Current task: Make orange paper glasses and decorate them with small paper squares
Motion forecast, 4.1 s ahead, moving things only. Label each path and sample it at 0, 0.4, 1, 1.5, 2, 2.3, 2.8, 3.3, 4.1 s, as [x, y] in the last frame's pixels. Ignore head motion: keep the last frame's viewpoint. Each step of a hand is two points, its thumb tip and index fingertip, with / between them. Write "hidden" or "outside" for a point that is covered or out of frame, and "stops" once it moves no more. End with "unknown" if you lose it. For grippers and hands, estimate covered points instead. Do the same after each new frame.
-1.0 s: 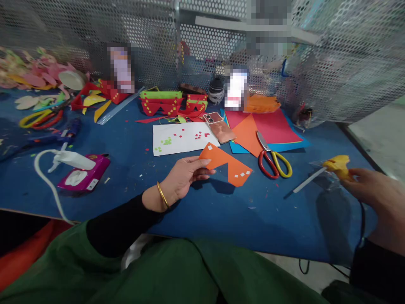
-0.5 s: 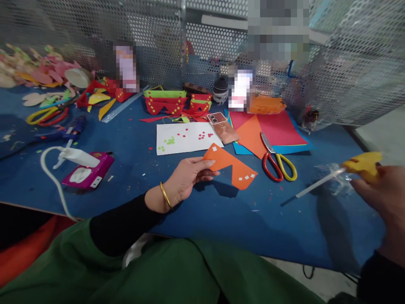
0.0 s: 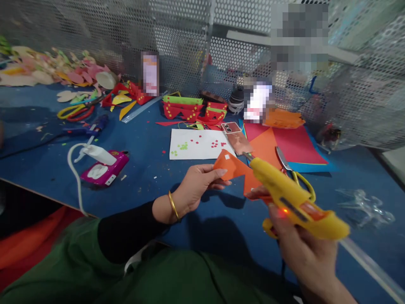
yellow hot glue gun: [297, 203] [241, 181] [244, 186] [246, 186] [247, 187] stops
right hand: [266, 204]/[257, 195] [247, 201]/[241, 193] [241, 198]/[241, 197] [241, 198]/[241, 196] [241, 198]/[242, 198] [241, 198]/[242, 199] [240, 200]/[243, 199] [242, 199]/[245, 199] [242, 199]/[242, 196]

